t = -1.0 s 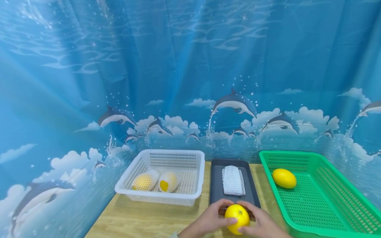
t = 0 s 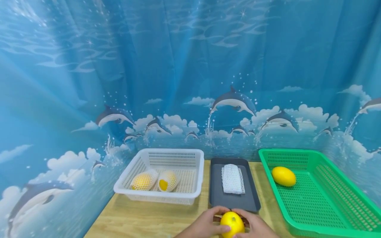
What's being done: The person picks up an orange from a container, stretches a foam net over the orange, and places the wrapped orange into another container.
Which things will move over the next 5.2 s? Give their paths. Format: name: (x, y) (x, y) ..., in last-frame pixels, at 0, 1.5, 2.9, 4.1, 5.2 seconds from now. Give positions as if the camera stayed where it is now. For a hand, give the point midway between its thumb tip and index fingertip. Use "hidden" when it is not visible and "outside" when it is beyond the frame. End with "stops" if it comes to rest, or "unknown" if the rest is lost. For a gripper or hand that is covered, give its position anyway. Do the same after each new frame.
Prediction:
right hand: (232, 222) (234, 210) (233, 182) (232, 185) (235, 183)

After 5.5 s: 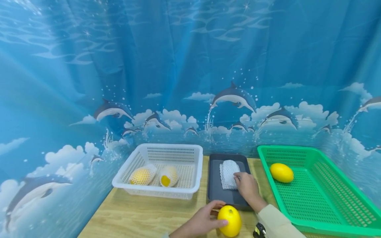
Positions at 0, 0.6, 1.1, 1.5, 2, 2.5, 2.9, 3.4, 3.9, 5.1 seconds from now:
white foam net sleeve: (230, 172) (230, 171) (225, 175) (222, 175) (223, 172) (223, 167) (222, 166) (220, 171) (218, 176) (220, 186)
left hand: (226, 213) (225, 199) (225, 187) (221, 182) (221, 180) (216, 177) (217, 181) (220, 187) (218, 180) (220, 190)
right hand: (234, 177) (235, 172) (233, 174) (228, 178) (227, 181) (227, 183) (228, 180) (231, 178) (231, 180) (231, 186)

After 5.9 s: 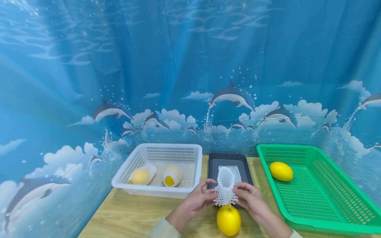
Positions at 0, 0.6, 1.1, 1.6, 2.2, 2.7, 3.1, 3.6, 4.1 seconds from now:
white foam net sleeve: (226, 186) (226, 191) (227, 198) (228, 201) (229, 206) stops
left hand: (218, 190) (217, 197) (216, 203) (216, 207) (215, 213) (216, 216) (217, 216) (220, 210) (222, 214)
right hand: (233, 188) (238, 195) (241, 203) (242, 208) (242, 215) (242, 219) (241, 220) (240, 216) (236, 211)

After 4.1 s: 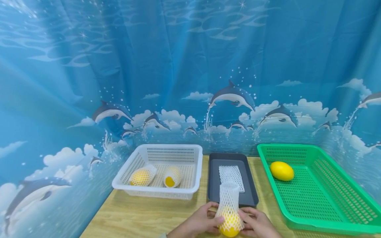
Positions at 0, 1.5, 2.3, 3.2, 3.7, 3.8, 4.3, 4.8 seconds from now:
yellow-orange citrus fruit: (230, 222) (226, 206) (225, 205) stops
white foam net sleeve: (229, 207) (226, 197) (225, 198) (225, 200) stops
left hand: (223, 214) (217, 197) (217, 197) (215, 195) (215, 197) (215, 197) (215, 199) (216, 202)
right hand: (237, 212) (235, 201) stops

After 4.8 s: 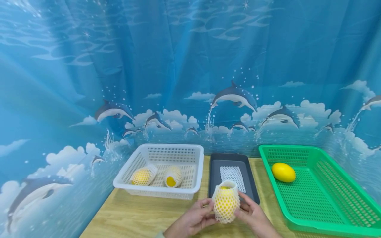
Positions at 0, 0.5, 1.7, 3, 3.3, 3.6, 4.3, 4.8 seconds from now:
yellow-orange citrus fruit: (226, 204) (227, 205) (228, 210) (230, 216) (229, 216) (228, 215) (226, 213) (222, 210)
white foam net sleeve: (226, 202) (227, 204) (228, 209) (230, 215) (229, 214) (228, 213) (226, 212) (222, 208)
left hand: (217, 202) (217, 205) (219, 203) (222, 211) (223, 211) (222, 210) (222, 208) (219, 204)
right hand: (236, 199) (235, 201) (234, 206) (233, 212) (233, 211) (233, 211) (231, 210) (230, 204)

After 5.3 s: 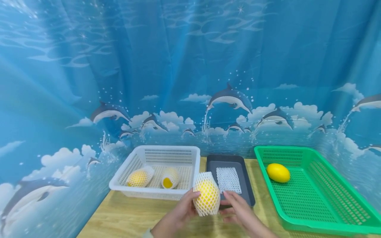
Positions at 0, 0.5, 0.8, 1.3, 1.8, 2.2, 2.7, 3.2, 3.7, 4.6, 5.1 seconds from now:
yellow-orange citrus fruit: (207, 195) (185, 178) (174, 168) (159, 163) (152, 163) (152, 165) (150, 171) (152, 175) (155, 177) stops
white foam net sleeve: (206, 194) (185, 176) (173, 167) (158, 161) (151, 161) (151, 163) (151, 168) (153, 172) (156, 174) stops
left hand: (203, 189) (181, 173) (168, 165) (153, 159) (147, 159) (148, 160) (148, 165) (149, 169) (152, 173) (154, 178) (155, 178)
right hand: (224, 192) (209, 187) (203, 186) (197, 183) (190, 182) stops

